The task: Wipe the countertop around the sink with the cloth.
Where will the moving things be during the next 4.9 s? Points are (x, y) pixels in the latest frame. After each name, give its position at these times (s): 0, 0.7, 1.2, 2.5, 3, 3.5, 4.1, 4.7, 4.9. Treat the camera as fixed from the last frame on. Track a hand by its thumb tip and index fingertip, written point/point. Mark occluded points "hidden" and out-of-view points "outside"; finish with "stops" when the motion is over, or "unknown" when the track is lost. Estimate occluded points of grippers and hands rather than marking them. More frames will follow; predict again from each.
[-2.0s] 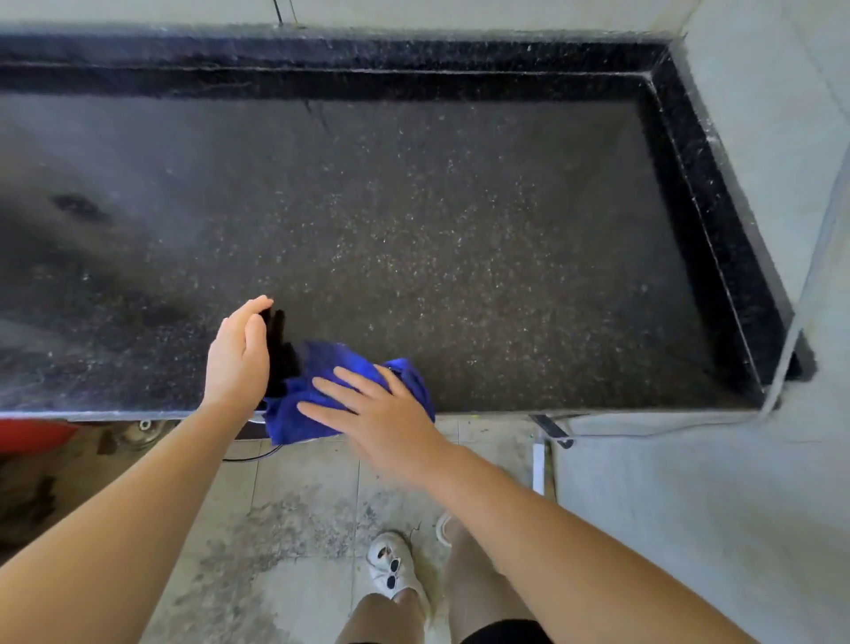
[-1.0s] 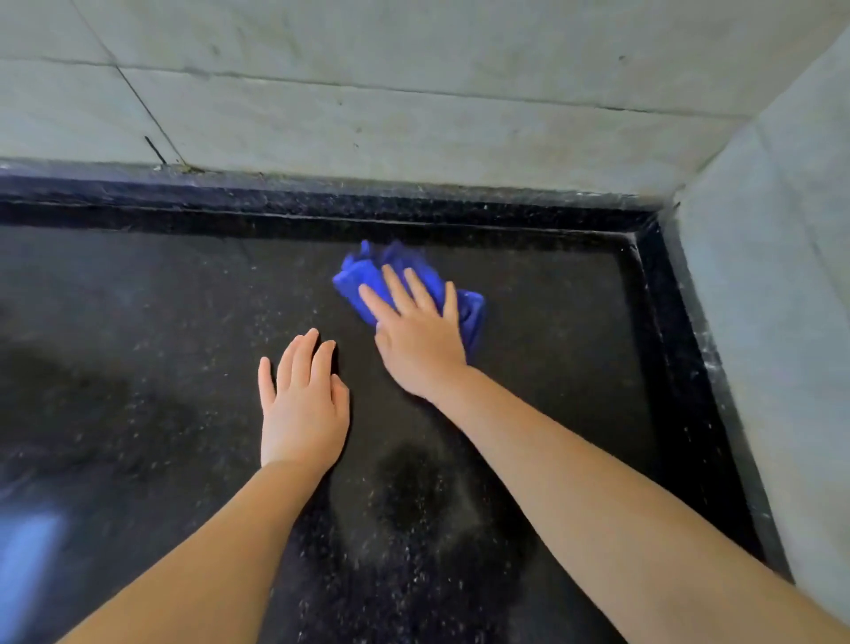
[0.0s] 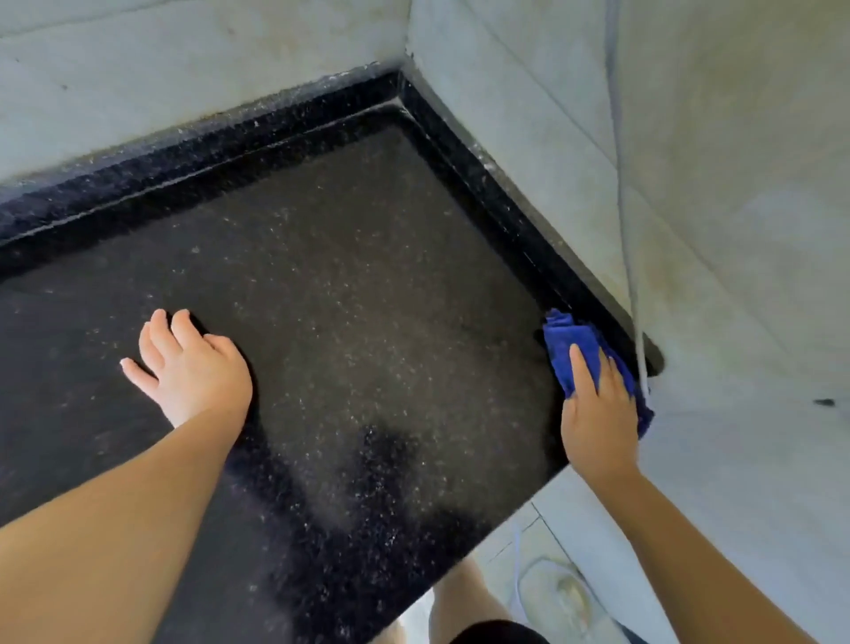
blue cloth: (587, 365) (487, 331) (341, 235) (220, 289) (239, 526) outside outside outside outside
left hand: (202, 339)/(181, 316) (204, 343)/(184, 319) (207, 346)/(184, 322) (124, 570)/(107, 541) outside/(90, 635) outside outside outside outside
right hand: (574, 400)/(581, 351) (454, 348)/(461, 300) (323, 257)/(309, 217) (257, 295)/(210, 301) (285, 534)/(229, 566) outside outside outside (24, 505)/outside

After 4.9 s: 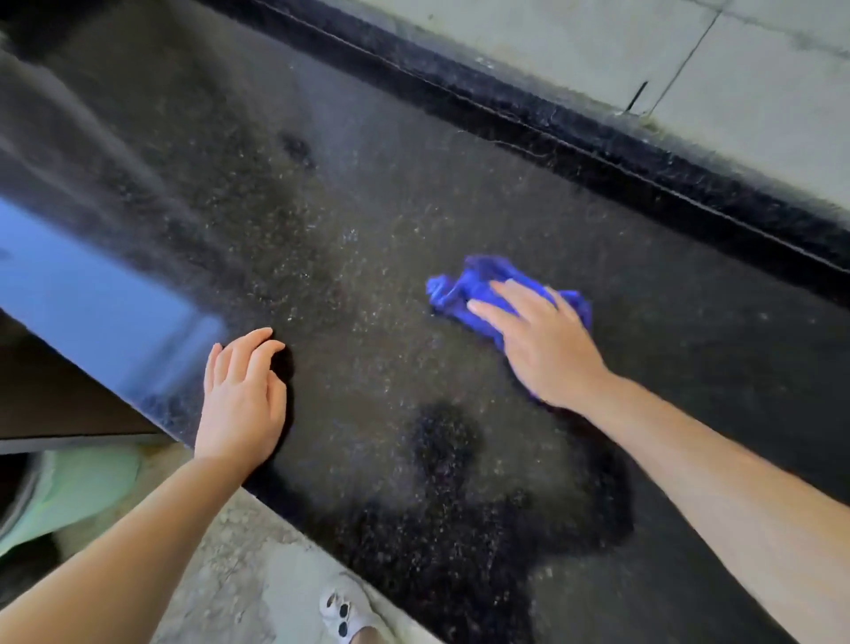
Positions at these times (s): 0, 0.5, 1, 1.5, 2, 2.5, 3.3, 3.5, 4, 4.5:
blue cloth: (502, 303) (336, 407) (270, 338) (298, 244) (319, 202) (317, 137) (67, 179) (172, 20) (1, 129) outside
left hand: (269, 373)/(273, 350) (226, 373)/(235, 351) (157, 347)/(128, 315) (137, 348)/(133, 303) (33, 245)/(35, 217) (41, 245)/(50, 222) outside outside outside outside
right hand: (510, 339)/(478, 306) (344, 452)/(300, 436) (270, 389)/(240, 354) (274, 277)/(269, 231) (285, 212)/(298, 171) (297, 154)/(306, 122) (91, 201)/(65, 205) (171, 37)/(155, 15) (8, 152)/outside outside

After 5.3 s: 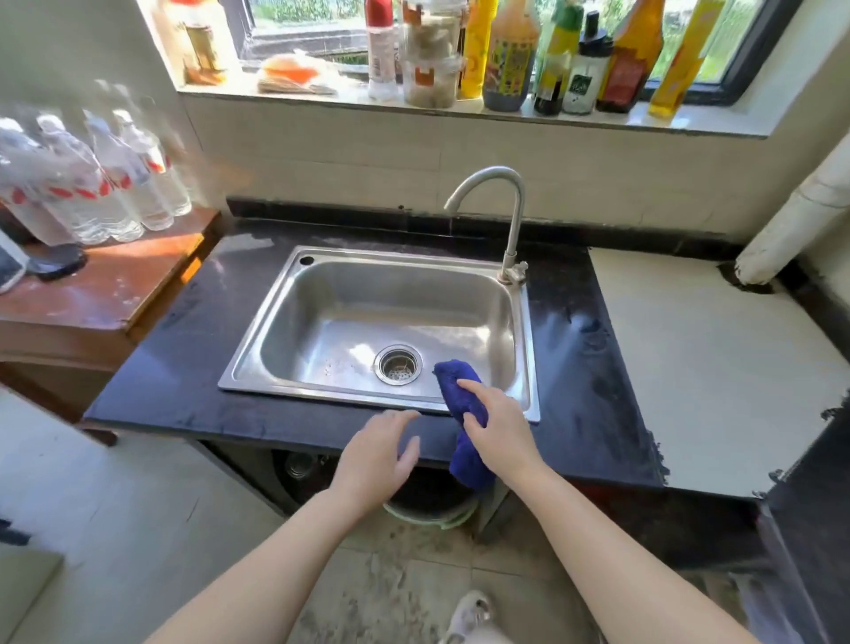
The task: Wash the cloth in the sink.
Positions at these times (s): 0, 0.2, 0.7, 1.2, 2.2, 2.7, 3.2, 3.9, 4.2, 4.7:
blue cloth: (465, 418) (447, 350) (444, 324) (423, 296) (431, 330) (422, 336) (425, 331) (429, 321) (424, 324) (423, 331)
left hand: (418, 437)/(418, 415) (458, 383)/(452, 359) (443, 319)/(447, 314) (423, 293)/(429, 289) (412, 318)/(420, 321) (429, 317)/(434, 319) (421, 307)/(426, 313) (412, 305)/(421, 316) (406, 302)/(416, 310) (431, 318)/(429, 317)
right hand: (468, 413)/(457, 378) (448, 352)/(443, 326) (525, 255)/(532, 250) (523, 274)/(518, 284) (448, 312)/(444, 306) (427, 308)/(427, 323) (447, 315)/(451, 320) (447, 313)/(437, 306) (440, 306)/(437, 301) (427, 297)/(427, 318)

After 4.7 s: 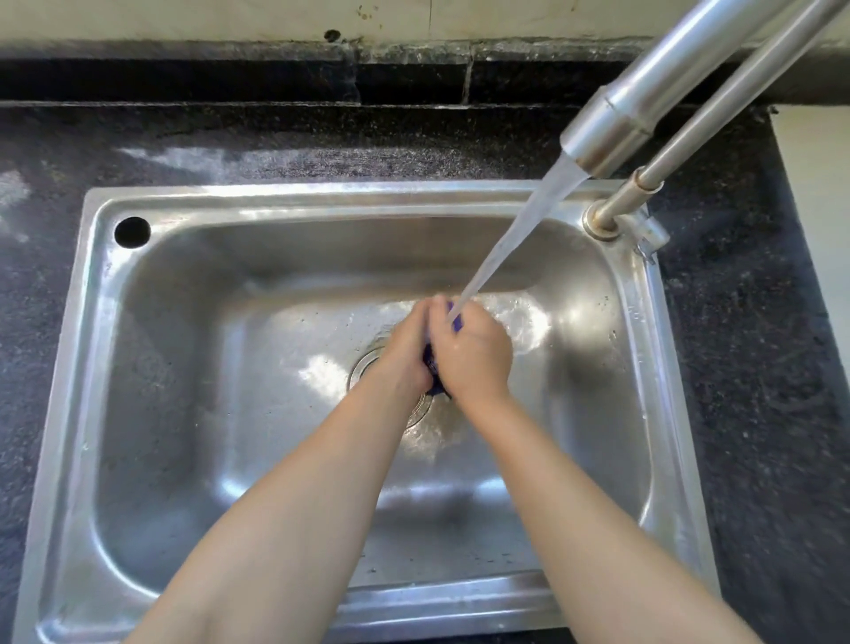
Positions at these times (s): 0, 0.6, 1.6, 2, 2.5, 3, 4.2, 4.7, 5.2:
blue cloth: (437, 359) (448, 388) (446, 356) (436, 351) (447, 395) (468, 372) (463, 365) (439, 372) (434, 357)
left hand: (443, 311)/(445, 327) (471, 322)/(476, 345) (436, 320)/(453, 335) (429, 319)/(432, 335) (455, 341)/(466, 356) (412, 288)/(429, 307) (463, 306)/(475, 341) (405, 333)/(400, 355) (424, 273)/(439, 311)
right hand: (438, 293)/(441, 328) (463, 301)/(457, 331) (416, 349)/(438, 374) (412, 337)/(427, 369) (450, 320)/(455, 347) (447, 311)/(454, 326) (484, 326)/(479, 345) (454, 332)/(460, 347) (463, 377)/(464, 385)

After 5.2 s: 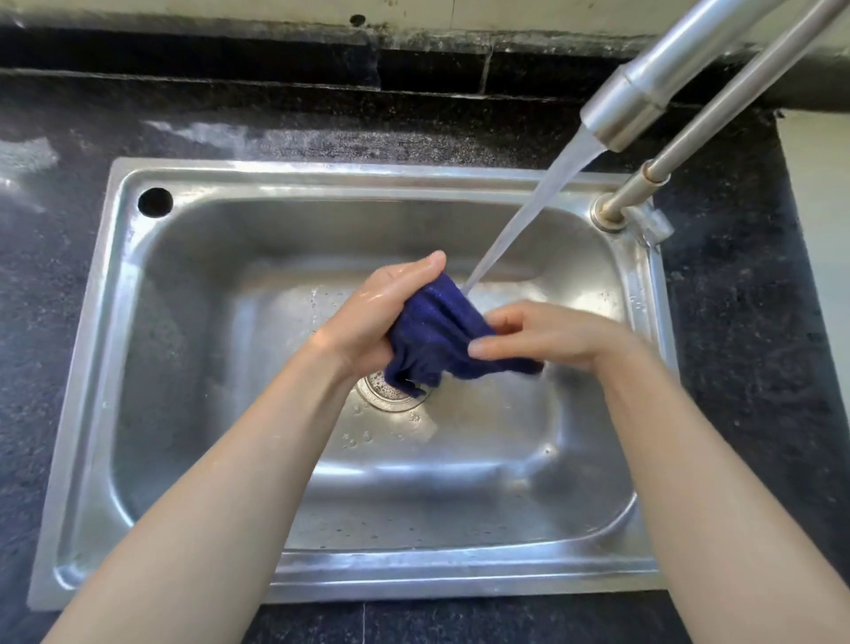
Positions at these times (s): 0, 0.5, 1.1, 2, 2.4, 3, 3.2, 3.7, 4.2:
blue cloth: (442, 335) (462, 397) (463, 366) (441, 342) (427, 345) (463, 346) (442, 343) (441, 372) (449, 394)
left hand: (437, 252)/(450, 289) (463, 302)/(470, 325) (480, 301)/(486, 316) (439, 292)/(453, 306) (434, 304)/(443, 313) (450, 326)/(423, 348) (429, 314)/(426, 334) (433, 292)/(455, 322) (443, 305)/(473, 319)
right hand: (469, 355)/(469, 364) (448, 280)/(462, 327) (468, 279)/(478, 290) (412, 312)/(433, 349) (434, 291)/(437, 333) (470, 297)/(477, 321) (474, 348)/(494, 358) (437, 302)/(444, 346) (431, 300)/(438, 345)

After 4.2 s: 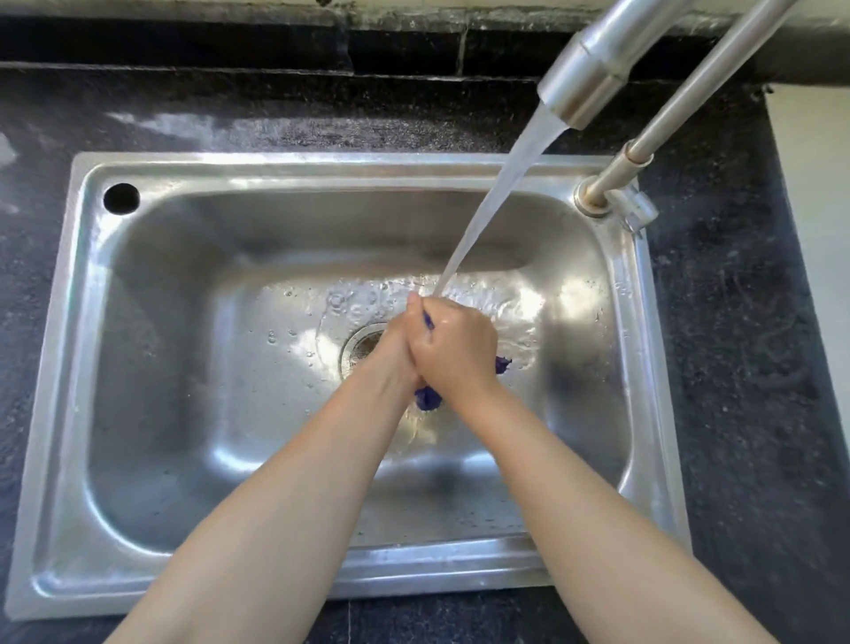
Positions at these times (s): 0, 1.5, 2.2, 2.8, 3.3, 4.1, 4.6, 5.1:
blue cloth: (432, 388) (434, 404) (432, 337) (435, 326) (435, 380) (411, 376) (404, 338) (409, 309)
left hand: (426, 297)/(454, 311) (438, 307)/(447, 320) (385, 283)/(409, 300) (390, 267)/(415, 288) (432, 301)/(449, 319) (420, 354)/(407, 363) (413, 270)/(427, 308) (406, 279)/(423, 305)
right hand: (411, 293)/(419, 338) (422, 295)/(421, 329) (453, 292)/(447, 298) (474, 263)/(466, 274) (420, 270)/(420, 308) (436, 342)/(442, 329) (384, 294)/(393, 327) (387, 285)/(403, 324)

